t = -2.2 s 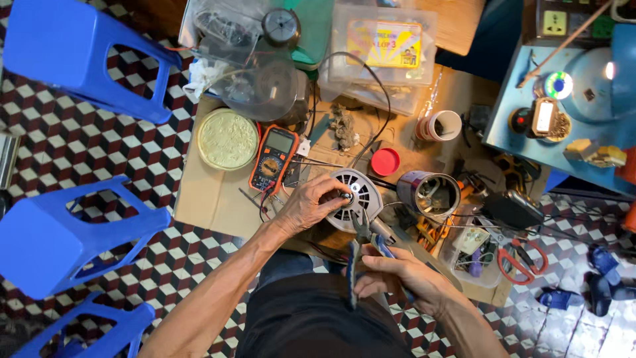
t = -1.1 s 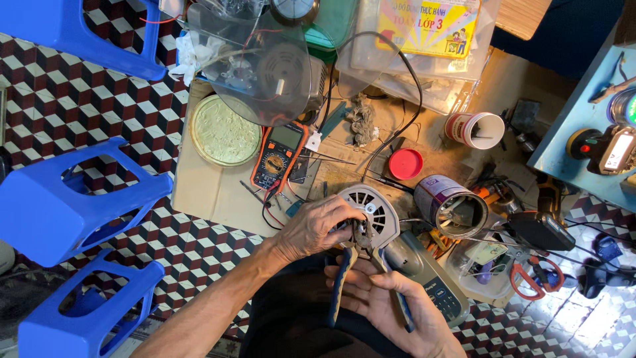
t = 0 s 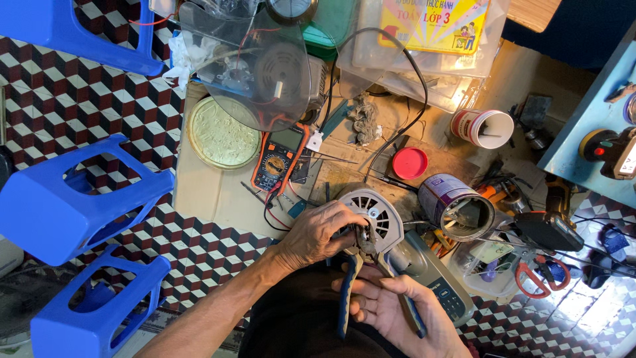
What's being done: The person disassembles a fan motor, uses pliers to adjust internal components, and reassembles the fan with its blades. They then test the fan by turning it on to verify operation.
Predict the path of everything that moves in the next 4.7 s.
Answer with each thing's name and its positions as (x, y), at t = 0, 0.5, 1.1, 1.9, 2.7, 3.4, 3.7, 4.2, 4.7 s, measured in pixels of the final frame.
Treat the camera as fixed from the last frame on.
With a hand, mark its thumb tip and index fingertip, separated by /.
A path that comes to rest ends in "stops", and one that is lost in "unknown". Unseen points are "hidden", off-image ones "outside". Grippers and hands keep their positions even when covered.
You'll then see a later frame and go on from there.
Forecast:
blue-handled pliers: (370, 274) (370, 271) (372, 272) (372, 273) (369, 272) (371, 272) (369, 271) (366, 275) (411, 313)
left hand: (355, 239)/(363, 221) (355, 238)/(362, 221) (359, 238)/(363, 220) (357, 245)/(364, 220) (367, 249)/(365, 222) (366, 254)/(366, 228) (366, 252)/(366, 228) (366, 251)/(365, 229) (353, 251)/(359, 234)
right hand: (387, 279)/(351, 271) (386, 274)/(344, 265) (386, 270)/(351, 265) (385, 270)/(349, 267) (382, 273)/(345, 268) (386, 268)/(344, 272) (382, 268)/(344, 274) (372, 269)/(341, 268) (415, 345)/(387, 302)

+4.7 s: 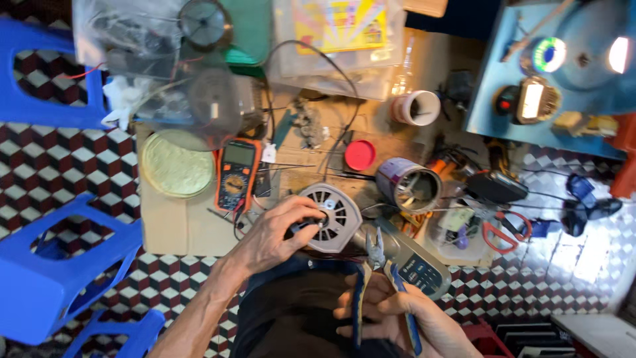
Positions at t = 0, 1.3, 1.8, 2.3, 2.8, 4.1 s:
blue-handled pliers: (379, 279) hidden hidden hidden hidden (446, 254)
grey fan body with motor and control panel: (367, 239) (356, 218) (356, 218) (356, 218) (356, 230) (365, 239)
translucent three-blade fan propeller: (205, 26) (205, 26) outside (248, 99) (385, 138) (321, 208)
left hand: (314, 235)/(318, 219) (277, 178)/(250, 156) (158, 91)/(162, 78) (148, 210)/(170, 186) (300, 228)/(305, 204) (307, 228)/(311, 221)
right hand: (386, 306)/(357, 277) (444, 197)/(470, 178) (431, 225)/(446, 213) (450, 274)/(417, 206) (498, 250)/(482, 220) (391, 275)/(383, 254)

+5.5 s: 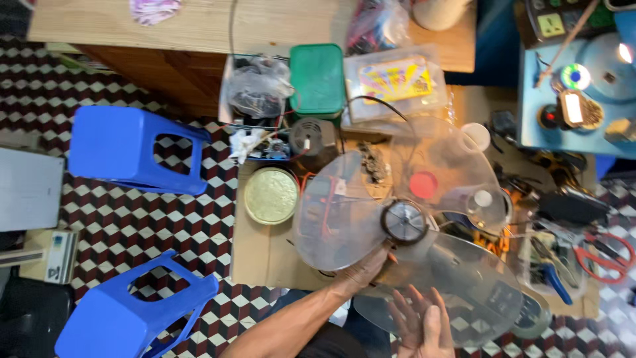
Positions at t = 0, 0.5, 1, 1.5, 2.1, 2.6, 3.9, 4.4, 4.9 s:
grey fan body with motor and control panel: (437, 268) (432, 254) (438, 265) stops
translucent three-blade fan propeller: (404, 223) (403, 217) (391, 218) (397, 226) (400, 235) (405, 234) (405, 209) (373, 228) (373, 228)
clear plastic bag of wires: (258, 87) (258, 87) (258, 87) (258, 87) (258, 87) (258, 87) (258, 87) (258, 87) (258, 74)
left hand: (390, 239)/(393, 228) (352, 271)/(356, 251) (388, 245)/(378, 202) (396, 251)/(393, 202) (397, 249)/(399, 226) (405, 237)/(400, 230) (402, 211)/(396, 207) (234, 136)/(230, 131) (250, 108)/(263, 68)
right hand: (435, 312)/(430, 294) (434, 290)/(431, 280) unknown

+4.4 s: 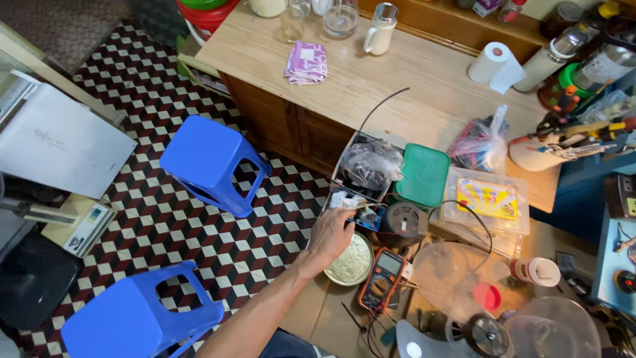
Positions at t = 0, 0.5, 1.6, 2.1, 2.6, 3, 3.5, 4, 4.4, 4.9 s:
translucent three-blade fan propeller: (486, 335) (486, 335) (486, 335) (486, 335) (486, 335) (486, 335) (486, 335) outside (473, 356) (478, 354)
clear plastic bag of wires: (371, 163) (375, 168) (362, 179) (362, 177) (364, 182) (368, 171) stops
round dark fan blade cap: hidden hidden hidden hidden (358, 221) (354, 270) (470, 354) (477, 345) stops
left hand: (359, 220)/(355, 213) (363, 194)/(389, 169) (370, 168)/(367, 169) (371, 162)/(371, 161) (352, 179)/(367, 162) (339, 275)/(373, 255) outside/(483, 344) (477, 356)/(497, 336) outside/(490, 339) outside/(482, 331)
right hand: (468, 339)/(478, 336) (373, 314)/(383, 305) (320, 252)/(327, 251) (352, 216)/(355, 215) (360, 228)/(364, 228) (355, 290)/(363, 283) outside outside outside outside

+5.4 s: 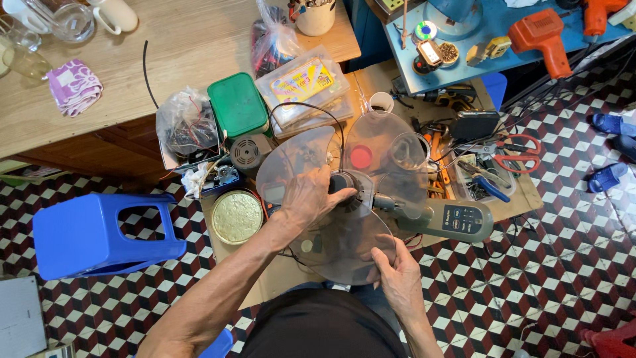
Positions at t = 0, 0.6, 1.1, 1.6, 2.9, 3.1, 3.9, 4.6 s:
left hand: (350, 192)/(324, 181) (349, 199)/(347, 172) (342, 200)/(341, 161) (339, 199)/(350, 171) (305, 185)/(312, 162) (318, 186)/(331, 150) (324, 185)/(337, 152) (342, 201)/(347, 171)

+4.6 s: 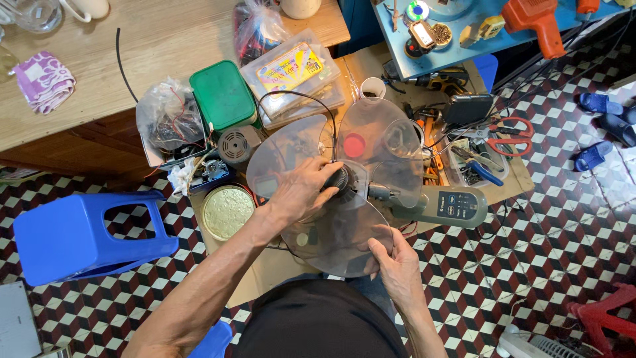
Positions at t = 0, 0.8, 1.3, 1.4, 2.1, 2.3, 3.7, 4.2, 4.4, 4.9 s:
grey fan body with motor and control panel: (394, 196) (394, 196) (394, 196) (394, 196) (394, 196) (394, 196) (369, 180) (349, 171) (348, 168) (347, 165)
translucent three-blade fan propeller: (340, 182) (340, 183) (344, 184) (345, 183) (341, 168) (346, 168) (330, 143) stops
round dark fan blade cap: (336, 178) (336, 178) (338, 179) (338, 179) (339, 166) (343, 167) (323, 138) stops
small off-white remote control: hidden hidden hidden hidden hidden hidden (440, 119) (444, 107) (429, 134) (410, 140)
left hand: (336, 191)/(340, 160) (342, 189)/(331, 163) (340, 192)/(337, 164) (340, 193)/(336, 165) (346, 177)/(339, 152) (345, 181)/(336, 154) (443, 188)/(420, 196) (429, 174)/(398, 186) (425, 172)/(395, 186) (424, 171)/(393, 183)
right hand: (372, 241)/(371, 228) (349, 252)/(340, 254) (413, 210)/(407, 212) (413, 214)/(407, 217) (414, 209)/(408, 214) (434, 215)/(424, 218) (434, 123)/(444, 118) (440, 94)/(430, 104) (420, 130)/(415, 139) (415, 148)/(415, 148)

